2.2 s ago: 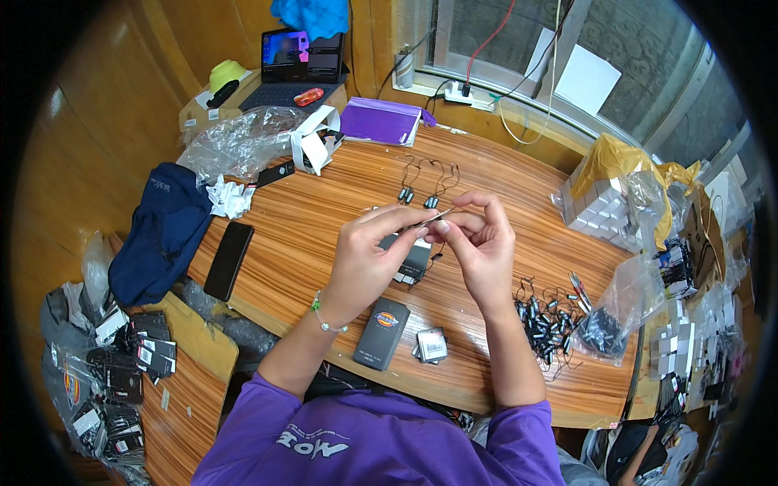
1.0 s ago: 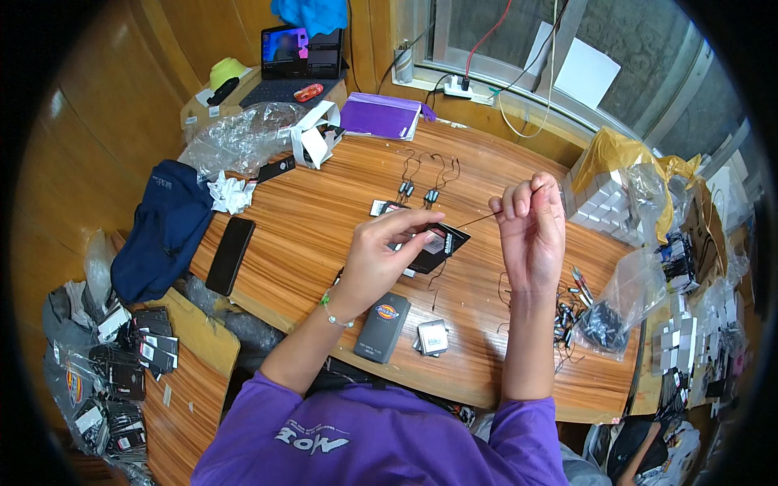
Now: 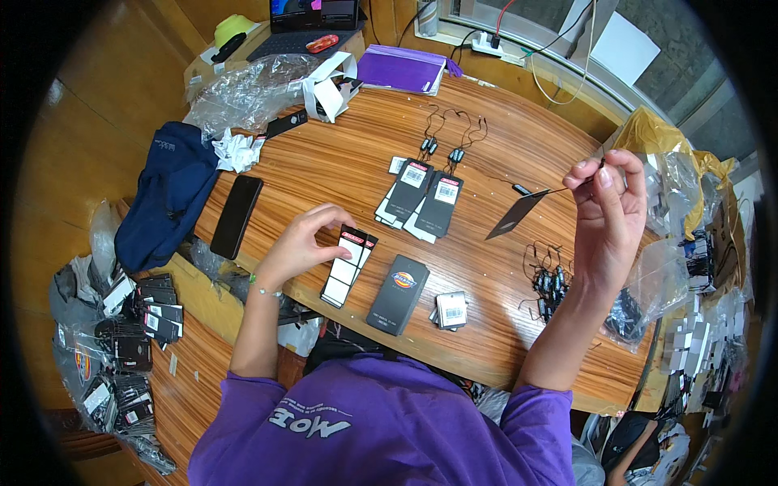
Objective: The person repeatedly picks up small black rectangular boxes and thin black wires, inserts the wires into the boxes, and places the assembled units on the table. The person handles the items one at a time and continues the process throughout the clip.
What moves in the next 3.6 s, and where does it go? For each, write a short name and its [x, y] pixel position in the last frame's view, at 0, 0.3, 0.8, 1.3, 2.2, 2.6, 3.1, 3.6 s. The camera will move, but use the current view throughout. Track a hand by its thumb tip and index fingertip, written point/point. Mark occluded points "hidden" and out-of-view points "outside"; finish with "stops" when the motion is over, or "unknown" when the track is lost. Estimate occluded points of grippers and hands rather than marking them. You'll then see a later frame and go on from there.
black hang tag with barcode label: [517, 214] [527, 227] [480, 240] [477, 232] [459, 203] [484, 242] [501, 232] [492, 227]
black cord with plastic seal: [525, 190] [527, 211] [484, 243] [472, 230] [468, 211] [485, 244] [503, 228] [489, 221]
long white paneled tag: [348, 266] [347, 267] [413, 214] [454, 189] [456, 199] [482, 236] [507, 228] [505, 225]
left hand: [351, 260]/[354, 229] [350, 253]/[354, 227] [409, 193]/[404, 177] [456, 194]/[457, 182] [443, 198]/[450, 193] [463, 221]/[457, 200] [491, 257]/[483, 237] [478, 229]/[484, 211]
right hand: [607, 176]/[610, 153] [599, 175]/[601, 151] [492, 194]/[498, 168] [481, 186]/[492, 169] [567, 154]/[558, 154] [569, 162]/[559, 157] [575, 167]/[566, 160] [586, 170]/[572, 162]

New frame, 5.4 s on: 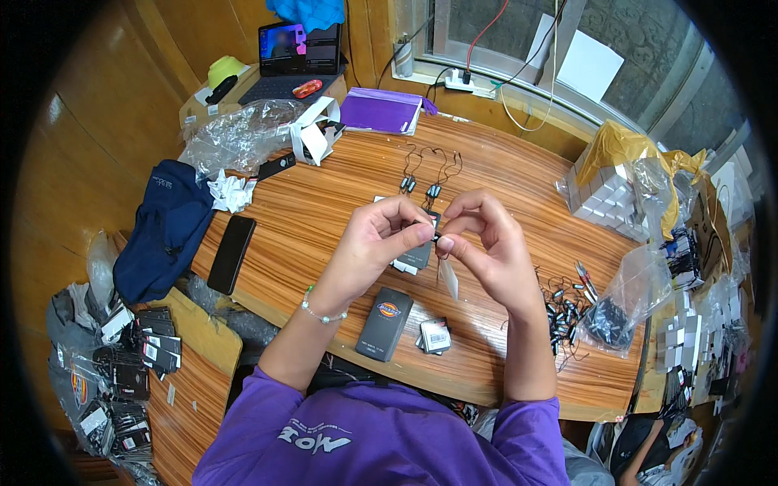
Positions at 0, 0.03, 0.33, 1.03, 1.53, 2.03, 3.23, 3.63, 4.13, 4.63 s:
black hang tag with barcode label: [440, 267] [436, 268] [427, 257] [421, 247] [427, 222] [392, 217] stops
black cord with plastic seal: [435, 238] [436, 231] [442, 226] [461, 173] [464, 162] [423, 158] [406, 176] stops
long white paneled tag: [450, 278] [447, 276] [433, 255] [433, 257] [421, 242] hidden hidden hidden hidden hidden
small barcode label: [435, 334] [435, 334] [435, 334] [435, 334] [435, 334] [435, 334] [435, 334] [439, 325] [444, 328] [399, 312]
left hand: [430, 228]/[428, 228] [429, 227]/[428, 227] [433, 218]/[434, 221] [423, 190]/[414, 158] [429, 224]/[424, 176] [397, 209]/[398, 185] [385, 322]/[392, 271] [382, 317]/[390, 279] [383, 305]/[386, 282] [389, 308]/[395, 287]
right hand: [443, 238]/[450, 210] [444, 235]/[452, 206] [447, 225]/[447, 195] [478, 179]/[454, 204] [474, 156]/[451, 150] [456, 106]/[444, 105] [442, 314]/[446, 295] [447, 329]/[447, 308] [448, 327]/[448, 316] [526, 290]/[525, 282]

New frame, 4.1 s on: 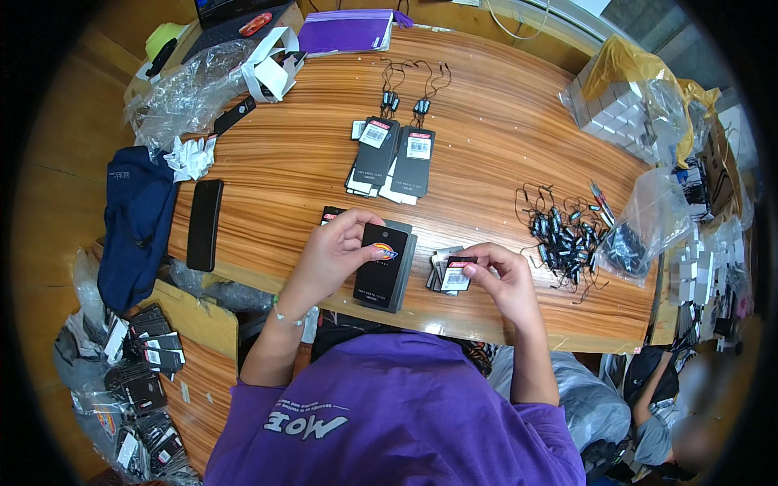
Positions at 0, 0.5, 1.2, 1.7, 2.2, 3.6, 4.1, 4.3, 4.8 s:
black logo hang tag: [379, 265] [399, 276] [409, 277] [418, 282] [455, 266] [429, 266] [395, 159] [397, 160] [407, 146]
small barcode label: [458, 273] [403, 263] [413, 264] [424, 268] [462, 262] [432, 257] [390, 153] [395, 156] hidden
black cord with plastic seal: hidden hidden [581, 219] [583, 215] [599, 220] [482, 219] [434, 209] [424, 211] [414, 207]
left hand: [383, 255]/[382, 227] [391, 259]/[394, 232] [401, 257]/[405, 234] [412, 262]/[418, 240] [445, 255]/[458, 238] [424, 245]/[433, 226] [382, 157]/[367, 128] [390, 161]/[379, 133] [401, 175]/[395, 153]
right hand: [461, 270]/[460, 257] [545, 221]/[541, 210] [580, 214]/[587, 211] [586, 210]/[588, 196] [610, 205]/[610, 202] [591, 100]/[588, 93] [440, 156]/[446, 137] [425, 159]/[431, 137] [425, 154]/[431, 139]

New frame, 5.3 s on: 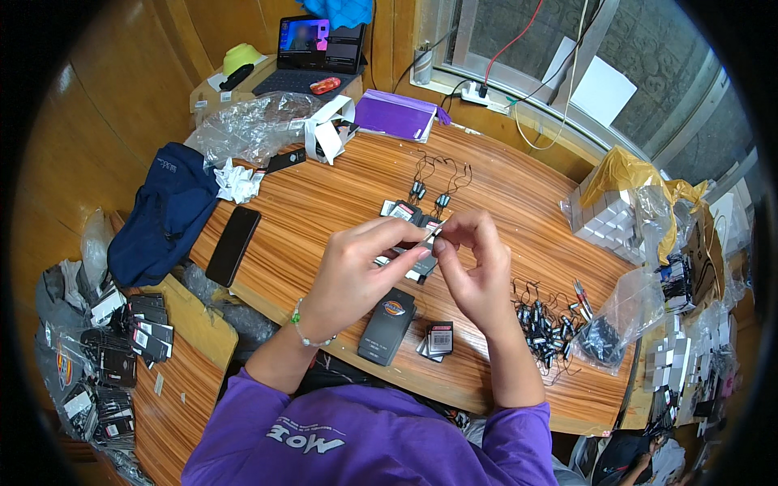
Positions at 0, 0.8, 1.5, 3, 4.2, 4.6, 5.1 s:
black logo hang tag: [428, 236] [425, 235] [420, 244] [425, 227] [473, 281] [489, 265] [432, 288]
small barcode label: hidden hidden [420, 239] hidden [474, 278] hidden hidden
black cord with plastic seal: [423, 275] [422, 290] hidden [420, 270] [484, 287] [509, 244] [474, 258]
long white paneled tag: [342, 301] [342, 301] [342, 301] [342, 301] [342, 301] [341, 302] [394, 250]
left hand: [423, 253]/[421, 239] [422, 247]/[419, 237] [412, 236]/[411, 212] [413, 244]/[420, 231] [387, 274]/[394, 238] [342, 296]/[351, 260] [388, 236]/[382, 220]
right hand: [440, 241]/[446, 227] [434, 238]/[444, 216] [442, 247]/[459, 215] [423, 241]/[428, 212] [534, 216]/[519, 192] [574, 211]/[569, 182] [433, 241]/[434, 217]

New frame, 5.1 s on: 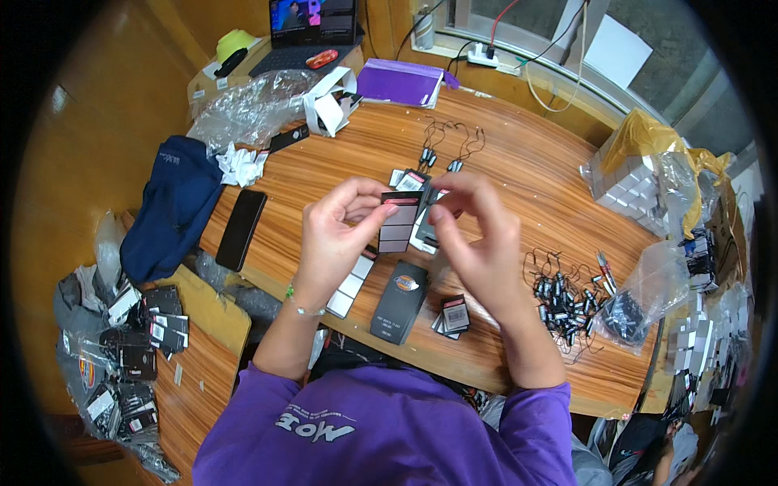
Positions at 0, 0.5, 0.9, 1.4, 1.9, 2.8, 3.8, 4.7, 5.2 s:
black logo hang tag: [440, 264] [437, 252] [435, 243] [439, 249] [474, 219] [438, 230] [457, 277] [431, 234] [437, 227]
small barcode label: hidden hidden hidden [438, 244] [439, 237] [442, 226] hidden hidden [440, 212]
black cord with plastic seal: [484, 228] [443, 244] [430, 222] [432, 238] [477, 236] [436, 204] [447, 226] [448, 208] [459, 165]
long white paneled tag: [397, 222] [441, 192] [396, 169] [410, 180] [481, 216] [447, 220] [469, 280] [429, 242] hidden
left hand: [391, 207]/[384, 191] [429, 207]/[432, 187] [427, 204]/[438, 187] [431, 214]/[444, 206] [449, 223]/[450, 210] [437, 219]/[434, 195] [439, 232]/[443, 222] [437, 217]/[438, 201] [436, 206]/[429, 165]
right hand: [439, 211]/[438, 184] [455, 198]/[460, 175] [458, 189]/[450, 171] [501, 163]/[496, 163] [565, 163]/[554, 161] [470, 204]/[471, 180] [459, 226]/[464, 203] [457, 203]/[437, 181] [466, 166]/[443, 188]

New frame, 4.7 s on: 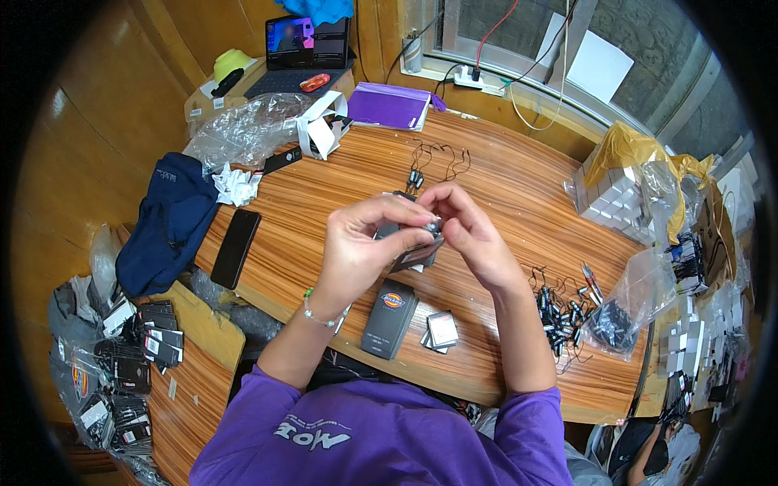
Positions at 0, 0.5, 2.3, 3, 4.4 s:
black logo hang tag: [417, 253] [424, 246] [429, 236] stops
black cord with plastic seal: [434, 227] [444, 187] stops
black logo hang tag: [389, 318] [389, 318] [391, 318] [387, 314] [438, 336]
left hand: [422, 236]/[422, 221] [422, 226]/[415, 187] [395, 312]/[403, 269] [388, 302]/[387, 279] [429, 329]/[434, 302]
right hand: [439, 222]/[422, 203] [450, 187]/[428, 209] [487, 145]/[490, 152] [449, 325]/[451, 317] [573, 352]/[580, 351]

